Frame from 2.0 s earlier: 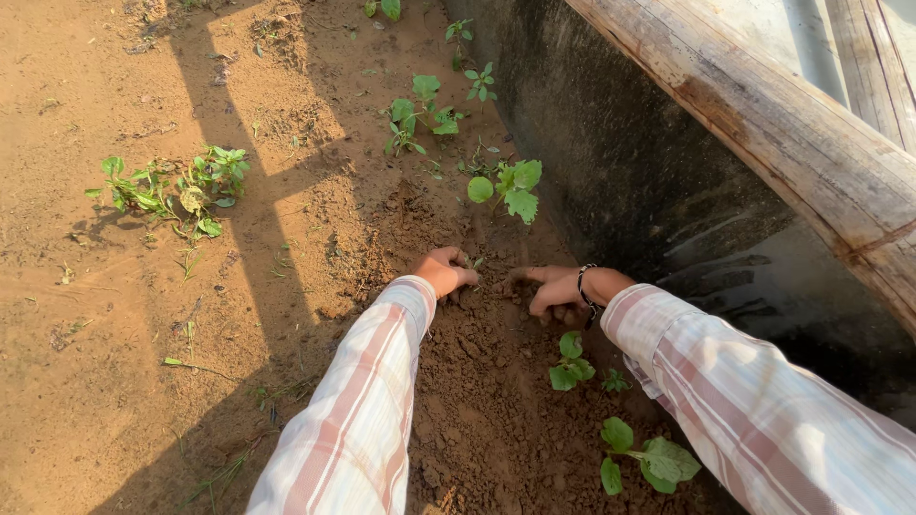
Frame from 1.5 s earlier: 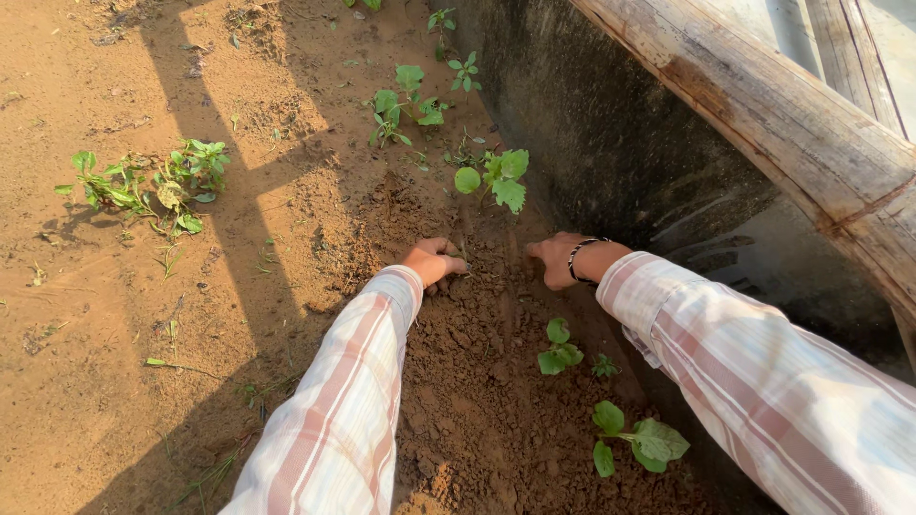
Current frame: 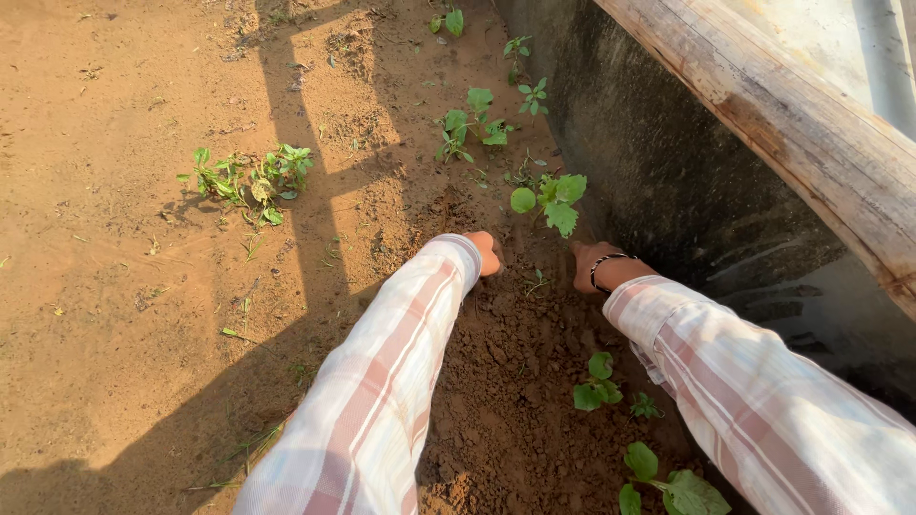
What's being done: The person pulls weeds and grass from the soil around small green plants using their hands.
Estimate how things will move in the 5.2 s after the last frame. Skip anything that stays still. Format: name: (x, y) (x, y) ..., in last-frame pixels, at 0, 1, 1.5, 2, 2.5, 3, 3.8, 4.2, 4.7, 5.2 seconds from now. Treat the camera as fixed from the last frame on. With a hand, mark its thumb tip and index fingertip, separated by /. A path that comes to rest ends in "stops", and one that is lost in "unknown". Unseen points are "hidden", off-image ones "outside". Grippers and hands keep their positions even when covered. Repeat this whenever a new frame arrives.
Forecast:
small weed tuft with thin roots: (521, 173) (521, 173) (521, 173) (521, 173) (521, 173) (521, 173) (539, 162) (508, 140) (477, 182) (473, 180)
left hand: (493, 266)/(491, 253) (479, 201)/(483, 189) (486, 230)/(493, 212) (486, 231)/(489, 214) (515, 228)/(546, 210) (481, 189)/(505, 182) (458, 188)/(473, 188) (474, 156)/(484, 168) (465, 177)/(475, 181) (465, 160)/(468, 172)
right hand: (591, 277)/(582, 254) (558, 233)/(563, 219) (560, 222)/(568, 199) (547, 231)/(551, 233) (569, 198)/(562, 178) (539, 171)/(527, 156) (559, 165)/(560, 159) (521, 143)/(519, 137) (568, 157)/(563, 154) (570, 179)/(553, 172)

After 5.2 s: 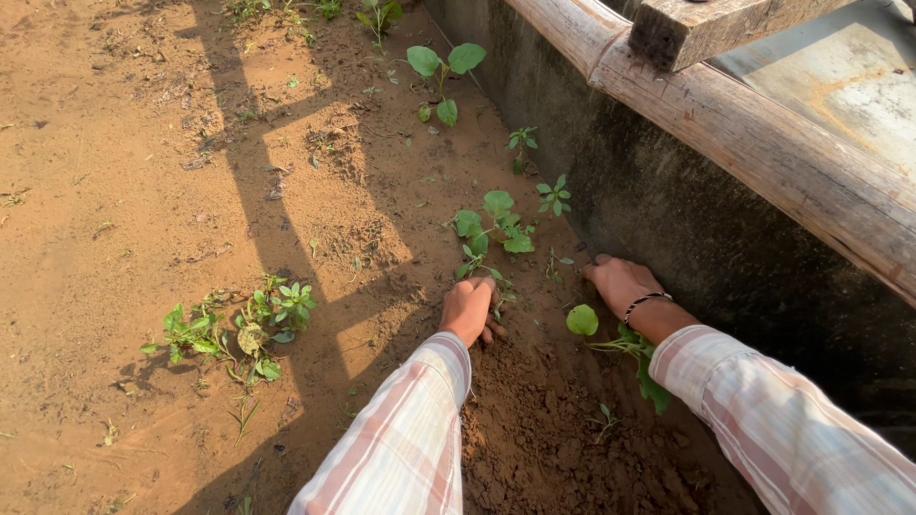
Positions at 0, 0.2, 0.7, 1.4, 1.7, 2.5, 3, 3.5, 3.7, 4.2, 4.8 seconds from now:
small weed tuft with thin roots: (501, 299) (502, 296) (500, 291) (492, 295) (492, 297) (484, 295) (473, 292) (470, 299) (470, 297) (472, 301) (464, 314)
left hand: (493, 283)/(496, 293) (501, 304)/(491, 299) (487, 292)/(496, 283) (475, 291)/(481, 284) (475, 291)/(481, 284) (466, 266)/(472, 286) stops
right hand: (613, 287)/(588, 276) (603, 275)/(589, 267) (593, 261)/(588, 247) (547, 262)/(569, 268) (555, 256)/(567, 250) (506, 292)/(518, 271) (510, 283)/(501, 259) (513, 260)/(517, 256) (503, 294)/(500, 275) (511, 307)/(508, 289) (479, 304)/(485, 296)

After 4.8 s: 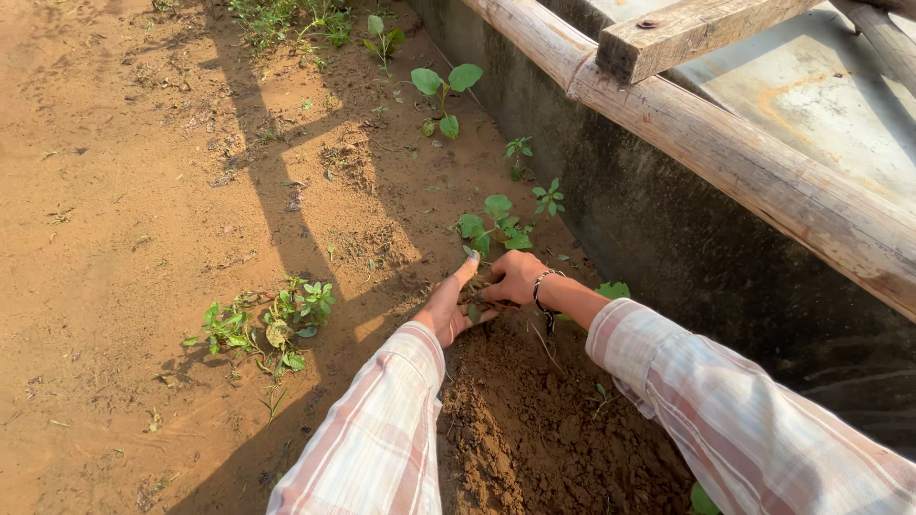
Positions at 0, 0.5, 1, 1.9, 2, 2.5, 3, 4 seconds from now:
small weed tuft with thin roots: (472, 305) (446, 307) (445, 321) (455, 303) (445, 312) (291, 304) (267, 299) (267, 299)
left hand: (472, 261)/(484, 277) (438, 282)/(453, 292) (445, 289)/(447, 299) (458, 288)/(461, 303) (454, 291)/(456, 305) (286, 313)/(287, 299) (303, 347)/(300, 362) (367, 295)/(366, 258)
right hand: (486, 294)/(492, 288) (515, 295)/(517, 282) (513, 295)/(522, 280) (462, 309)/(472, 279) (457, 313)/(468, 280) (483, 316)/(485, 304) (490, 312)/(485, 299) (563, 264)/(547, 271)

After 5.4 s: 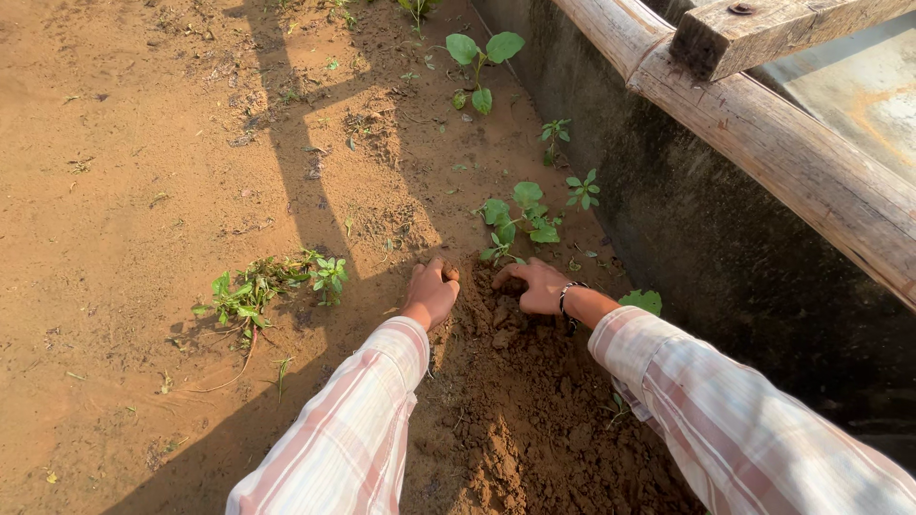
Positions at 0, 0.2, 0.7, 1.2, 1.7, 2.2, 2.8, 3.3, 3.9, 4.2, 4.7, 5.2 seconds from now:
left hand: (454, 286)/(449, 268) (459, 301)/(441, 261) (491, 328)/(491, 301) (536, 334)/(534, 297) (603, 339)/(602, 304) (576, 323)/(570, 302) (542, 263)/(549, 255) (423, 262)/(418, 278) (411, 264)/(427, 235) (516, 287)/(541, 261) (515, 285)/(525, 251) (524, 267)/(537, 246)
right hand: (531, 308)/(499, 288) (532, 339)/(498, 308) (564, 371)/(523, 348) (607, 276)/(580, 273) (646, 300)/(617, 303) (613, 335)/(614, 315) (556, 260)/(558, 245) (604, 251)/(587, 256) (611, 261)/(590, 243) (607, 264)/(574, 254) (574, 258)/(565, 242) (559, 252)/(563, 236)

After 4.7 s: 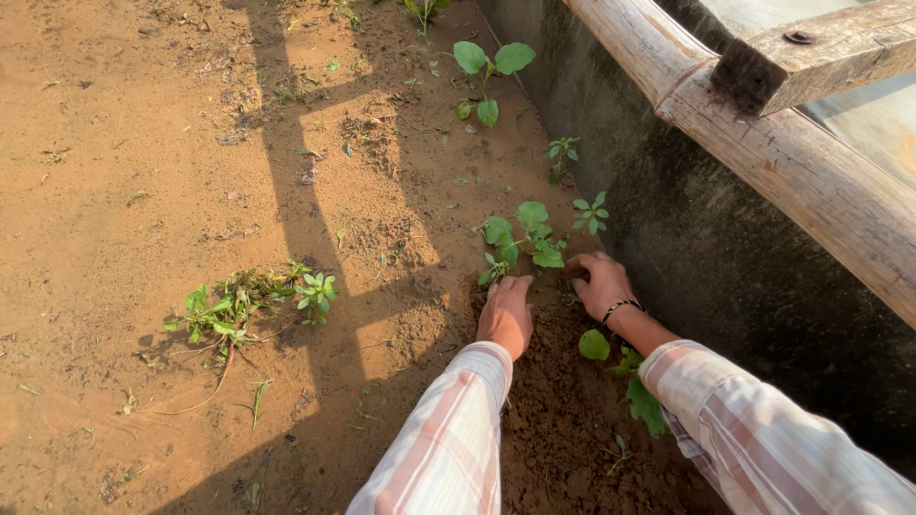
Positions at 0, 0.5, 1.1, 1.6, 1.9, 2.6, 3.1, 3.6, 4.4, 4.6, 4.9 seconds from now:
left hand: (517, 314)/(529, 277) (527, 294)/(542, 273) (525, 282)/(528, 270) (529, 305)/(531, 295) (533, 309)/(538, 298) (543, 310)/(547, 297) (533, 308)/(535, 298) (532, 315)/(532, 305) stops
right hand: (580, 287)/(571, 268) (564, 280)/(570, 262) (588, 283)/(586, 277) (581, 300)/(586, 284) (594, 296)/(586, 284) (602, 301)/(594, 297) (624, 300)/(620, 295) (608, 324)/(616, 311) (610, 326)/(613, 305) (611, 322)/(604, 308) (598, 292)/(606, 278)

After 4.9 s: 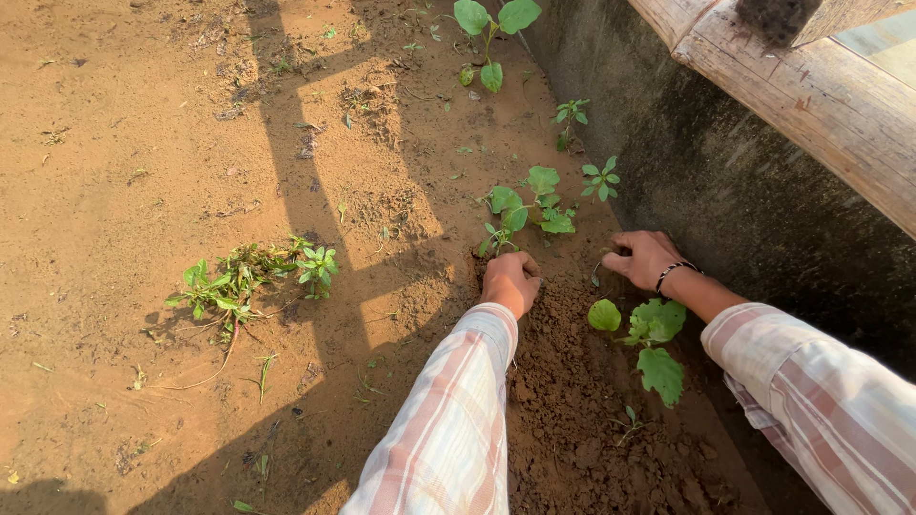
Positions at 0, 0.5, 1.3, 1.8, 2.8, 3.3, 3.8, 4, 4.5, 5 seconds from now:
left hand: (535, 282)/(535, 277) (523, 260)/(519, 272) (506, 251)/(502, 263) (507, 248)/(505, 260) (510, 254)/(505, 267) (508, 256)/(503, 270) (508, 259)/(513, 275) (502, 253)/(518, 264) (356, 283)/(359, 292) (428, 265)/(429, 258)
right hand: (602, 259)/(611, 245) (564, 254)/(554, 249) (629, 250)/(625, 243) (635, 270)/(630, 257) (613, 252)/(617, 245) (642, 285)/(648, 270) (593, 245)/(592, 255) (529, 267)/(525, 264) (549, 255)/(525, 251) (555, 304)/(534, 274)

